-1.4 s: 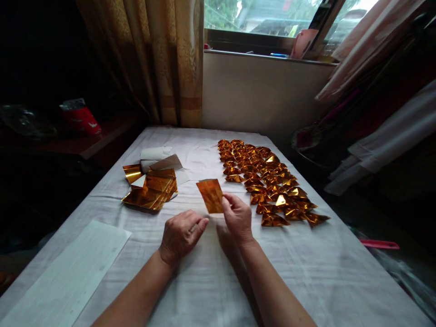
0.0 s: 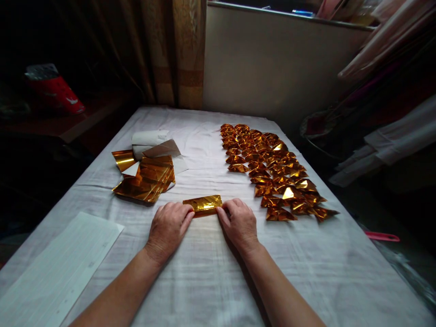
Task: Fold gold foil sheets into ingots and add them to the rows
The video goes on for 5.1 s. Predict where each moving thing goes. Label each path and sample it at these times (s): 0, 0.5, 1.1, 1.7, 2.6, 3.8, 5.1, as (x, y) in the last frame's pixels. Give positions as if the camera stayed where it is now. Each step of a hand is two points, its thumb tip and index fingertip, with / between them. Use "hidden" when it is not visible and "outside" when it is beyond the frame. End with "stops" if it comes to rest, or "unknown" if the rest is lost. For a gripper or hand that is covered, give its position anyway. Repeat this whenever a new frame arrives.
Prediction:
gold foil sheet: (203, 204) (202, 203) (203, 203) (202, 204) (201, 205) (201, 205) (196, 188)
left hand: (192, 212)/(191, 212) (201, 221)/(207, 213) (206, 226)/(209, 214) (195, 223)/(200, 216) (186, 224)/(192, 219) (183, 213)/(181, 195) (201, 231)/(198, 202)
right hand: (219, 206)/(223, 211) (219, 206)/(223, 211) (223, 209)/(218, 208) (218, 216)/(214, 210) (220, 216)/(215, 212) (218, 208)/(213, 198) (213, 205)/(206, 204)

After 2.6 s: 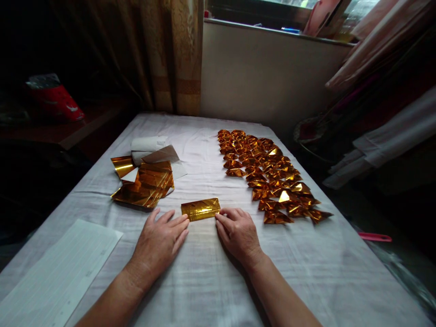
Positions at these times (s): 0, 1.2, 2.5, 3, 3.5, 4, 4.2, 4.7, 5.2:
gold foil sheet: (200, 210) (200, 210) (196, 193) (198, 202) (202, 209) (201, 214) (200, 211) stops
left hand: (186, 229)/(191, 224) (183, 218)/(180, 200) (201, 236)/(198, 207) (189, 217)/(191, 206) (181, 219)/(195, 212) (191, 230)/(196, 228) (190, 225)/(189, 226) (189, 218)/(185, 217) (188, 218)/(186, 212)
right hand: (219, 220)/(214, 216) (217, 213)/(212, 203) (212, 209)/(205, 209) (202, 220)/(192, 214) (218, 215)/(211, 196) (216, 225)/(209, 220) (217, 220)/(213, 220) (219, 217)/(217, 209) (200, 237)/(192, 222)

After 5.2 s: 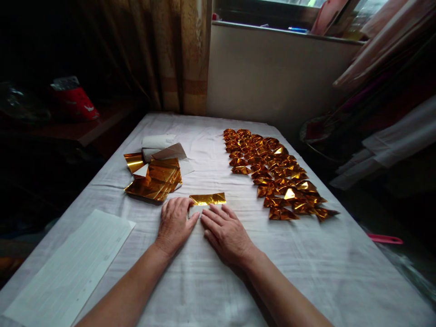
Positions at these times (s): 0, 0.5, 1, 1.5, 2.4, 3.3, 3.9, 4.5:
gold foil sheet: (207, 203) (206, 205) (206, 206) (206, 207) (207, 207) (208, 216) (215, 211) (214, 208)
left hand: (195, 212)/(193, 206) (196, 212)/(202, 209) (207, 235)/(212, 215) (190, 229)/(194, 217) (193, 219)/(197, 217) (185, 207)/(180, 190) (214, 232)/(215, 208) (209, 225)/(211, 210)
right hand: (207, 230)/(199, 215) (220, 233)/(217, 211) (218, 232)/(217, 210) (222, 229)/(218, 211) (227, 223)/(228, 197) (230, 208)/(225, 213) (232, 201)/(229, 199) (234, 224)/(224, 216)

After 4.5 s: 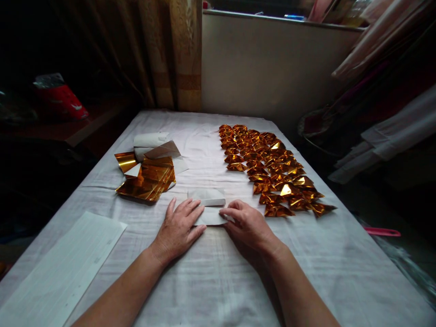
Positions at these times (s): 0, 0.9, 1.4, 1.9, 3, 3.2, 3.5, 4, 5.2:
gold foil sheet: (208, 207) (207, 207) (207, 206) (206, 205) (202, 199) (202, 199) (204, 197) (204, 200) (206, 201)
left hand: (203, 224)/(205, 209) (195, 212)/(198, 204) (194, 211)/(201, 208) (210, 229)/(212, 212) (202, 237)/(199, 205) (202, 235)/(200, 206) (199, 225)/(202, 205) (193, 218)/(198, 202) (198, 213)/(200, 211)
right hand: (229, 222)/(219, 214) (222, 209)/(219, 211) (221, 207)/(219, 208) (221, 206)/(219, 204) (207, 222)/(210, 199) (206, 223)/(209, 200) (204, 225)/(203, 204) (217, 214)/(212, 200) (207, 215)/(201, 208)

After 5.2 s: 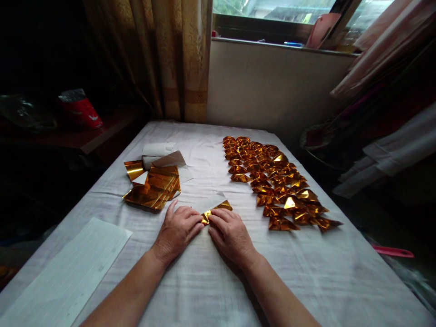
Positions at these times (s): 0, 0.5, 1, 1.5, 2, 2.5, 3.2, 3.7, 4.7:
left hand: (203, 223)/(205, 221) (203, 222)/(203, 221) (199, 215)/(197, 218) (197, 215)/(196, 217) (198, 215)/(196, 216) (201, 221)/(208, 216) (203, 224)/(207, 219) (201, 223)/(204, 216) (208, 226)/(211, 217)
right hand: (212, 226)/(205, 218) (209, 220)/(208, 221) (213, 222)/(209, 218) (206, 229)/(201, 217) (210, 230)/(204, 218) (213, 228)/(205, 219) (230, 219)/(223, 211) (223, 219)/(218, 213) (220, 223)/(215, 212)

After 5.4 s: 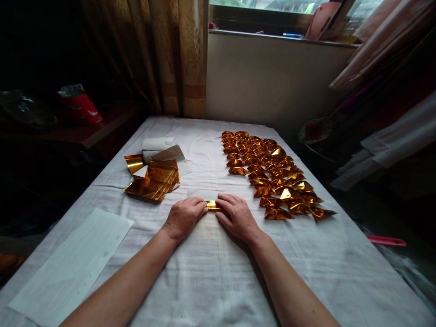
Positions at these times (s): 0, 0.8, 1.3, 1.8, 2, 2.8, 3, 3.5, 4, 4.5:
gold foil sheet: (209, 202) (209, 208) (208, 207) (208, 206) (207, 207) (202, 208) (202, 208) (203, 208) (207, 212) (206, 205)
left hand: (207, 208)/(206, 207) (207, 225)/(211, 214) (207, 227)/(213, 219) (206, 226)/(212, 220) (207, 223)/(213, 219) (193, 208)/(192, 195) (191, 204)/(190, 198) (195, 212)/(197, 204) (199, 210)/(197, 210) (196, 206)/(196, 204)
right hand: (219, 212)/(213, 202) (216, 210)/(216, 210) (213, 210)/(217, 210) (220, 205)/(216, 205) (218, 213)/(212, 212) (209, 217)/(212, 214) (209, 216)/(212, 214) (209, 214)/(212, 213) (218, 210)/(215, 211) (216, 205)/(217, 207)

